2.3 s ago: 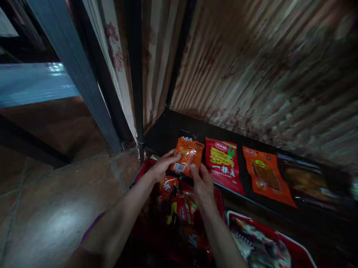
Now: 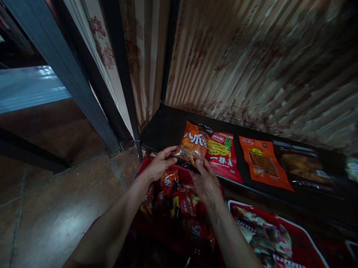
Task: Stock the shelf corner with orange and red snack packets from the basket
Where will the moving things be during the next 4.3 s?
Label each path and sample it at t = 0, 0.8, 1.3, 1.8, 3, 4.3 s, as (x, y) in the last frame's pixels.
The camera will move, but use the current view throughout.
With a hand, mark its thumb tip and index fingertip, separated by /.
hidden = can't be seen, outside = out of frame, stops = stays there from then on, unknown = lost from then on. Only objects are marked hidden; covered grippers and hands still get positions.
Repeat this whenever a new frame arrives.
orange snack packet with black edges: (194, 144) (188, 146) (188, 146) (188, 146) (180, 106) (173, 106)
left hand: (179, 161)/(180, 148) (175, 160)/(175, 148) (173, 157)/(172, 152) (173, 156)/(173, 152) (165, 117)/(167, 113) (164, 114)/(164, 110)
right hand: (197, 158)/(198, 153) (189, 162)/(193, 155) (188, 162)/(192, 155) (188, 163)/(192, 157) (180, 121)/(183, 114) (174, 115)/(175, 110)

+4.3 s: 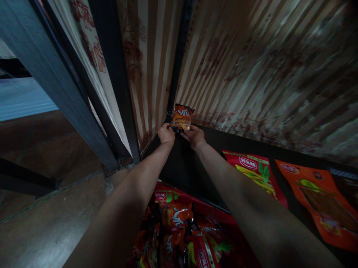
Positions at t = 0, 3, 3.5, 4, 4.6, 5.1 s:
left hand: (171, 128)/(171, 123) (186, 134)/(188, 125) (185, 135)/(188, 126) (186, 136)/(186, 125) (184, 136)/(186, 127) (183, 132)/(185, 128)

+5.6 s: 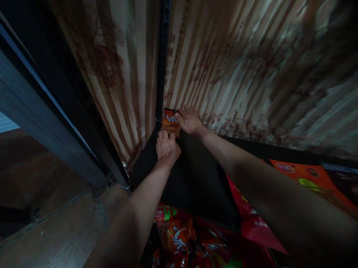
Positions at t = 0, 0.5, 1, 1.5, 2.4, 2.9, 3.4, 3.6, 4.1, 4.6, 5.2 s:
orange snack packet with black edges: (179, 236) (179, 236) (179, 236) (186, 244) (202, 265) (197, 258) outside (218, 247) (220, 227) (197, 199) (192, 202)
left hand: (173, 142)/(173, 138) (177, 147)/(178, 148) (185, 208)/(190, 204) (196, 255)/(200, 255) unknown

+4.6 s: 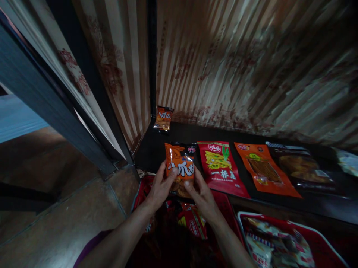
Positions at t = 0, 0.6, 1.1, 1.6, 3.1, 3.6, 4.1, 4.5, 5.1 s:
orange snack packet with black edges: (181, 169) (176, 171) (183, 159) (186, 150) (187, 178) (183, 168) (183, 165) (188, 163) (177, 145)
left hand: (177, 167)/(175, 158) (173, 152)/(171, 153) (172, 150)/(173, 147) (181, 163)/(174, 148) (186, 176)/(187, 164) (179, 167)/(178, 157) (180, 166)/(178, 153) (182, 170)/(183, 163) (174, 155)/(172, 155)
right hand: (186, 180)/(189, 161) (184, 189)/(185, 167) (188, 177)/(188, 165) (191, 166)/(192, 157) (204, 154)/(205, 157) (198, 160)/(196, 155) (192, 162)/(191, 157) (197, 158)/(198, 156) (191, 165)/(195, 164)

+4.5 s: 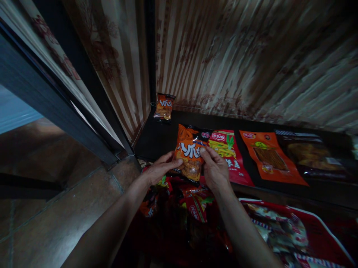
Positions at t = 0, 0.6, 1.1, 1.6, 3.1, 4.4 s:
orange snack packet with black edges: (190, 153) (179, 135) (179, 135) (178, 133) (181, 141) (180, 140)
left hand: (184, 161)/(184, 154) (175, 145)/(173, 145) (177, 146)/(176, 145) (178, 145)/(178, 146) (176, 149)/(179, 147) (176, 148)/(175, 147)
right hand: (200, 148)/(201, 146) (194, 155)/(197, 154) (185, 159)/(189, 161) (181, 161)/(183, 162) (180, 163)/(181, 163) (188, 161)/(191, 162)

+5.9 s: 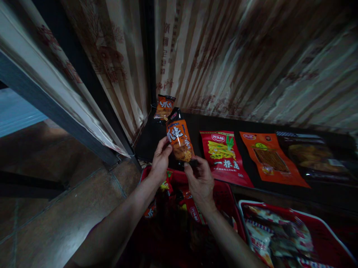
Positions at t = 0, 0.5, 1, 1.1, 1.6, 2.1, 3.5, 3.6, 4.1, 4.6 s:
orange snack packet with black edges: (180, 138) (176, 146) (174, 146) (173, 148) (186, 165) (188, 169) (181, 161) (177, 158) (170, 151) (176, 152)
left hand: (173, 145)/(170, 137) (169, 141)/(171, 136) (174, 149)/(168, 141) (173, 149)/(167, 140) (182, 172)/(183, 154) (186, 178)/(186, 159) (178, 153)/(180, 152) (174, 150)/(177, 148) (164, 143)/(170, 143) (162, 142)/(166, 142)
right hand: (186, 165)/(190, 159) (185, 171)/(176, 169) (172, 175)/(167, 170) (174, 175)/(171, 167) (207, 149)/(204, 150) (203, 150)/(208, 148) (190, 154)/(191, 146) (188, 157)/(189, 147) (182, 163)/(183, 150) (191, 156)/(192, 149)

